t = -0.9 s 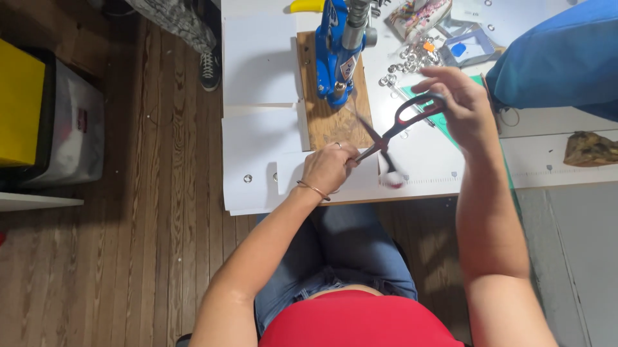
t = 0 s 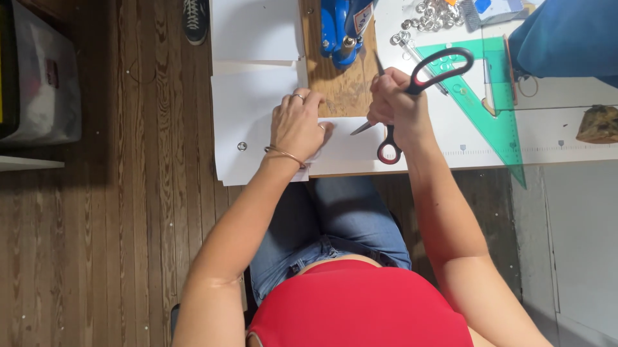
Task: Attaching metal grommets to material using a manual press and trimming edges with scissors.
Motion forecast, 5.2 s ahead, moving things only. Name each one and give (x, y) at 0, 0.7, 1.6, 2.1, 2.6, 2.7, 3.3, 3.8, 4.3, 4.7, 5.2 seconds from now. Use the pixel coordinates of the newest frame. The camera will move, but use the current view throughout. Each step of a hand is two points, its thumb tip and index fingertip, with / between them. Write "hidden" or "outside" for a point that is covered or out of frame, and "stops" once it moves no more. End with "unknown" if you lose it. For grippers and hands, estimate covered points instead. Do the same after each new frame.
red and black scissors: (396, 108) (402, 110) (406, 106) (448, 100) (473, 92) (459, 94) (446, 83) stops
folded white paper sheet: (333, 145) (344, 146) (348, 147) (350, 139) (353, 132) (355, 134) (360, 135) (358, 105) (334, 85) (289, 91) (322, 20)
left hand: (329, 124)/(324, 102) (349, 133)/(346, 134) (358, 129)/(351, 136) (347, 126)/(342, 129) (347, 129)/(356, 120) (349, 134)/(358, 120) (355, 121)/(364, 118) (312, 104)/(344, 123) (328, 124)/(334, 115) (295, 128)/(285, 116) (326, 33)/(312, 23)
right hand: (381, 76)/(373, 89) (404, 73)/(393, 85) (407, 67)/(397, 79) (453, 62)/(441, 67) (470, 56)/(469, 61) (458, 58)/(478, 52) (409, 124)/(405, 107) (412, 95)/(420, 86) (401, 105)/(405, 104) (348, 89)/(342, 81) (361, 35)/(370, 27)

